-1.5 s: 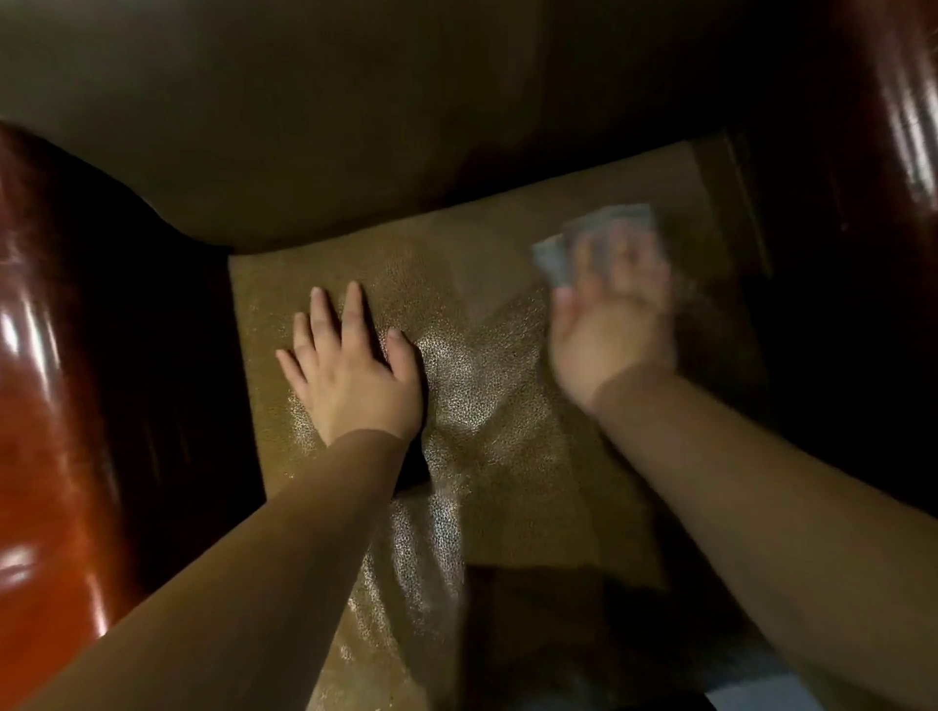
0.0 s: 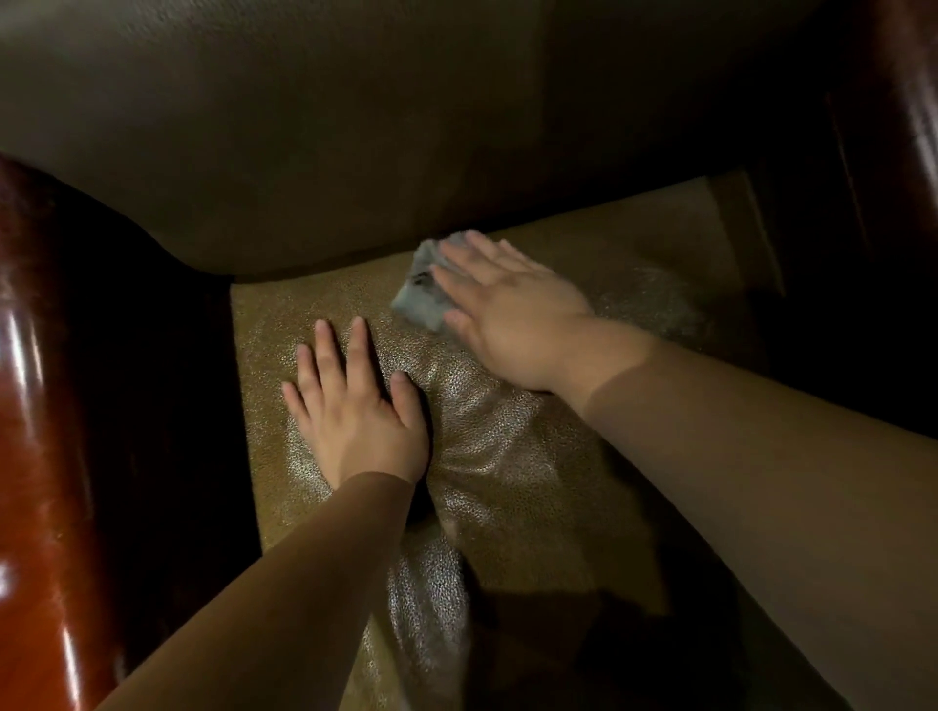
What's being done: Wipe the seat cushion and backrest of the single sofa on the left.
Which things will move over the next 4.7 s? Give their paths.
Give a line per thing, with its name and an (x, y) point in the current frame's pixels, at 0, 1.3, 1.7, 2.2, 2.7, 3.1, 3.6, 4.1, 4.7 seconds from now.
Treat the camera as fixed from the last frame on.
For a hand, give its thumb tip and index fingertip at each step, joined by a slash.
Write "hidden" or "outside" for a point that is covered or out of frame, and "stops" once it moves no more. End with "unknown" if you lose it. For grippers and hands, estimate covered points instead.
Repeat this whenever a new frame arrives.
gray cleaning cloth: (437, 281) (655, 287) (621, 271) (601, 341) (461, 466) (455, 590) hidden hidden hidden
left hand: (393, 375)/(351, 323) (399, 377)/(354, 325) (400, 380)/(356, 327) (387, 417)/(357, 347) (255, 664)/(276, 583) outside unknown
right hand: (444, 304)/(436, 253) (626, 331)/(665, 272) (600, 307)/(628, 262) (569, 378)/(611, 319) (473, 501)/(461, 477) unknown

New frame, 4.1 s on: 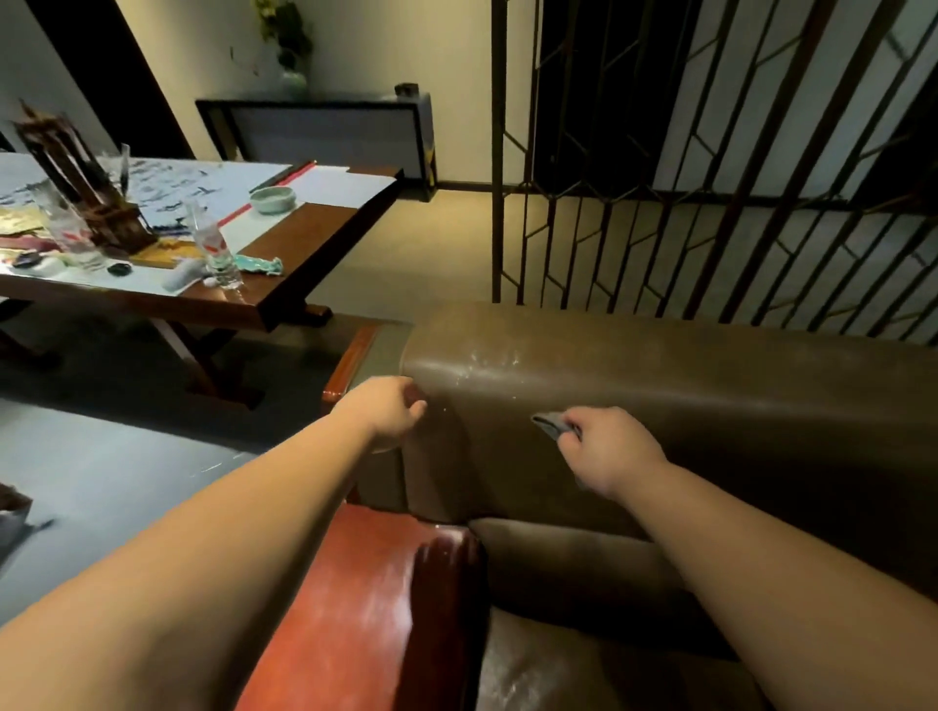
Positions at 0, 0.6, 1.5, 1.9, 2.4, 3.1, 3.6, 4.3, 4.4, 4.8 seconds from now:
gray cleaning cloth: (554, 427) (421, 362) (414, 344) (422, 322) (439, 343) (488, 344) (511, 307) (507, 359) (515, 369) (535, 362)
left hand: (424, 400)/(416, 392) (386, 372)/(382, 353) (387, 379)/(381, 357) (386, 379)/(379, 356) (382, 379)/(376, 357) (431, 329)/(427, 312) (448, 336)/(443, 318) (448, 339)/(442, 321) (450, 337)/(444, 319) (504, 328)/(491, 313)
right hand: (566, 428)/(557, 431) (404, 398)/(405, 357) (404, 367)/(399, 342) (414, 337)/(414, 316) (432, 362)/(431, 335) (493, 349)/(489, 323) (500, 315)/(521, 291) (500, 378)/(502, 345) (510, 389)/(512, 356) (523, 373)/(535, 341)

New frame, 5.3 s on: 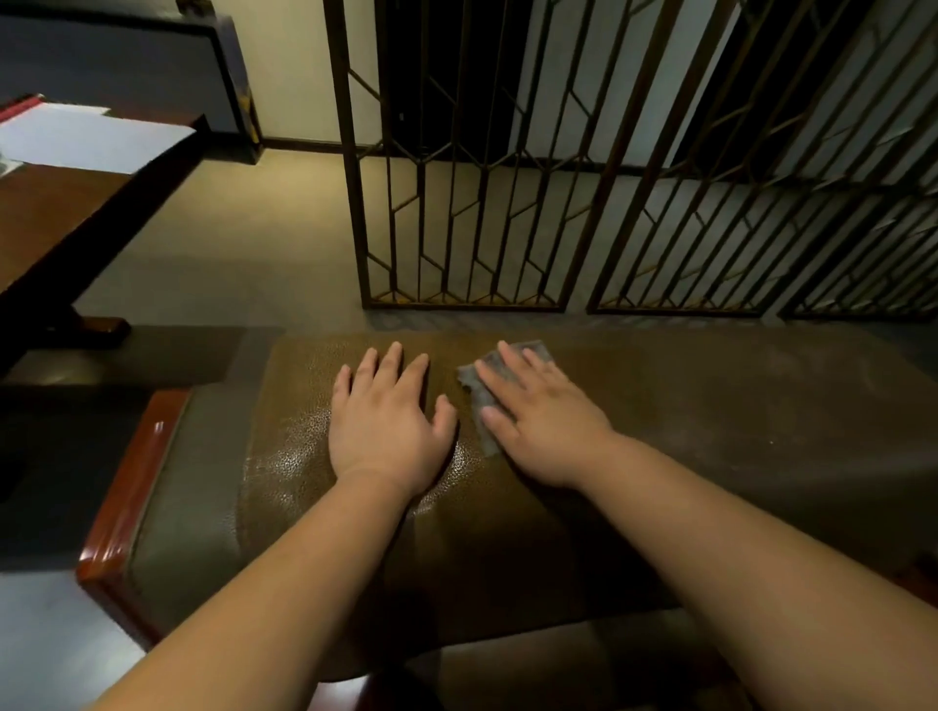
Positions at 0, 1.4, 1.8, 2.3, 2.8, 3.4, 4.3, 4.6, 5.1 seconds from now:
gray cleaning cloth: (498, 386) (682, 418) (750, 391) (696, 387) (649, 345) (736, 426) (820, 396) (895, 365) (832, 334)
left hand: (443, 394)/(419, 353) (595, 390)/(554, 349) (586, 393)/(548, 359) (591, 395)/(553, 360) (586, 396)/(551, 362) (584, 397)/(551, 365) (751, 392)/(708, 356) (742, 393)/(701, 357) (742, 392)/(700, 357)
right hand: (485, 402)/(480, 350) (661, 451)/(660, 394) (738, 411)/(717, 376) (698, 412)/(666, 379) (636, 362)/(613, 333) (748, 468)/(718, 415) (834, 431)/(783, 394) (870, 369)/(861, 345) (815, 340)/(802, 318)

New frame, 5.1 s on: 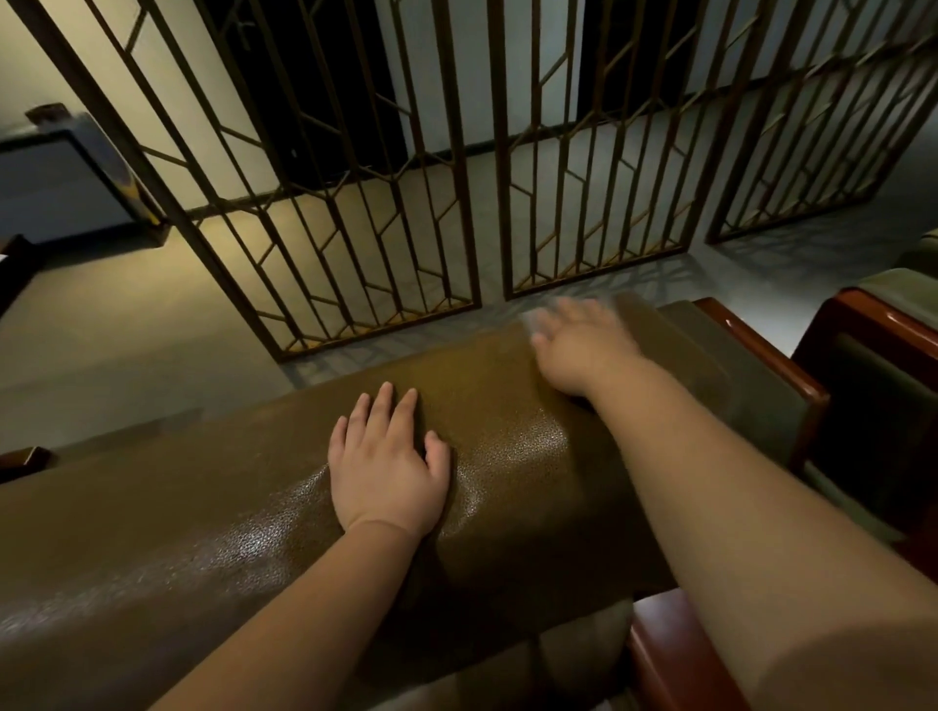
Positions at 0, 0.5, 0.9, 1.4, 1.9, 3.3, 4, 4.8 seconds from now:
gray cleaning cloth: (560, 320) (585, 337) (678, 375) (698, 411) (688, 458) (712, 524) (651, 567) (588, 531)
left hand: (430, 431)/(408, 392) (429, 432)/(406, 394) (428, 429)/(406, 391) (432, 430)/(412, 391) (636, 429)/(637, 373) (635, 448)/(633, 373) (637, 447)/(635, 372) (634, 436)/(635, 372)
right hand: (533, 335)/(535, 307) (561, 353)/(566, 320) (652, 397)/(664, 364) (651, 433)/(698, 392) (631, 478)/(670, 456) (681, 518)/(698, 518) (612, 557)/(643, 561) (511, 535)/(556, 492)

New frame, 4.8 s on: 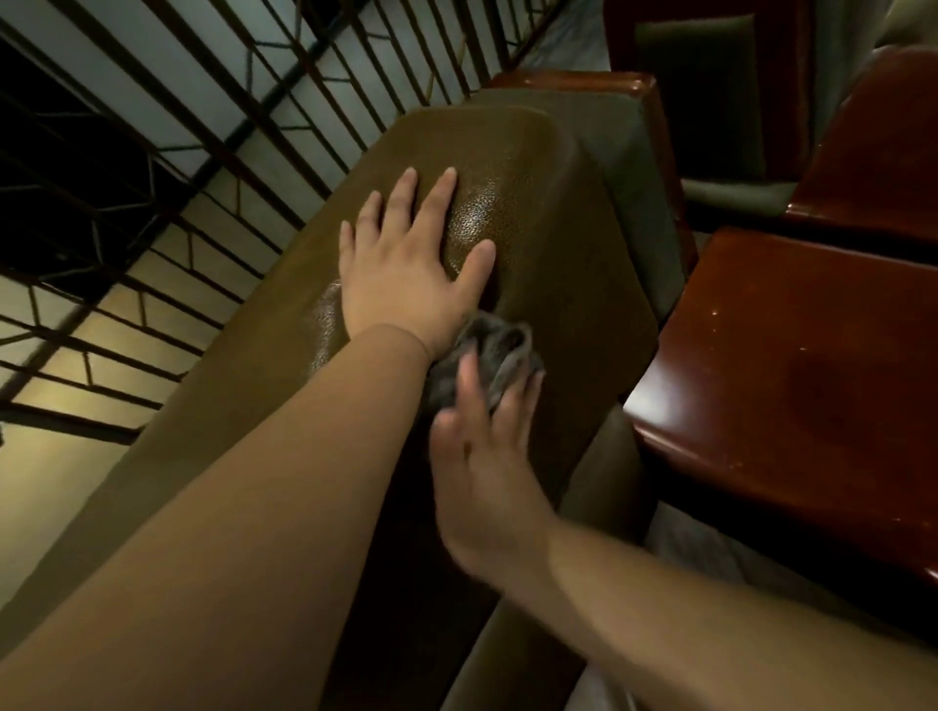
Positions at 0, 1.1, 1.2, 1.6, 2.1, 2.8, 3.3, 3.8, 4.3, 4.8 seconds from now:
gray cleaning cloth: (487, 364) (495, 321) (506, 332) (542, 369) (475, 410) (454, 490) (532, 443) (570, 431) (557, 463) (571, 440)
left hand: (482, 237)/(443, 173) (334, 477)/(310, 386) (337, 483)/(309, 388) (337, 475)/(292, 388) (339, 473)/(290, 389) (350, 492)/(312, 398) (371, 500)/(326, 399) (374, 497)/(327, 398) (373, 491)/(325, 394) (376, 488)/(334, 394)
right hand: (406, 432)/(427, 351) (459, 347)/(489, 301) unknown

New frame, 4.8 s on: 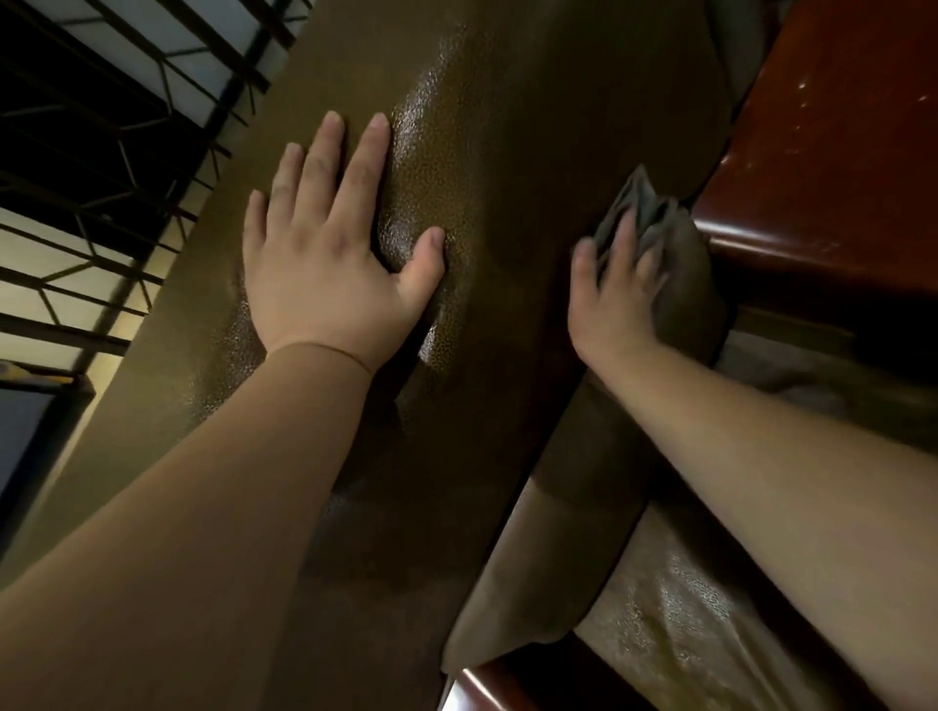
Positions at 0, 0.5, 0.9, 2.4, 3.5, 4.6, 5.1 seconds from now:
gray cleaning cloth: (636, 220) (521, 331) (416, 375) (349, 488) outside (417, 621) (429, 652)
left hand: (428, 227)/(371, 119) (321, 426)/(270, 310) (291, 453)/(251, 353) (148, 679)/(123, 583) outside/(48, 681) outside/(74, 686) outside/(74, 691)
right hand: (583, 239)/(622, 215) (461, 362)/(520, 308) (353, 435)/(405, 343) (278, 537)/(352, 437) outside (364, 656)/(428, 580) (374, 692)/(429, 621)

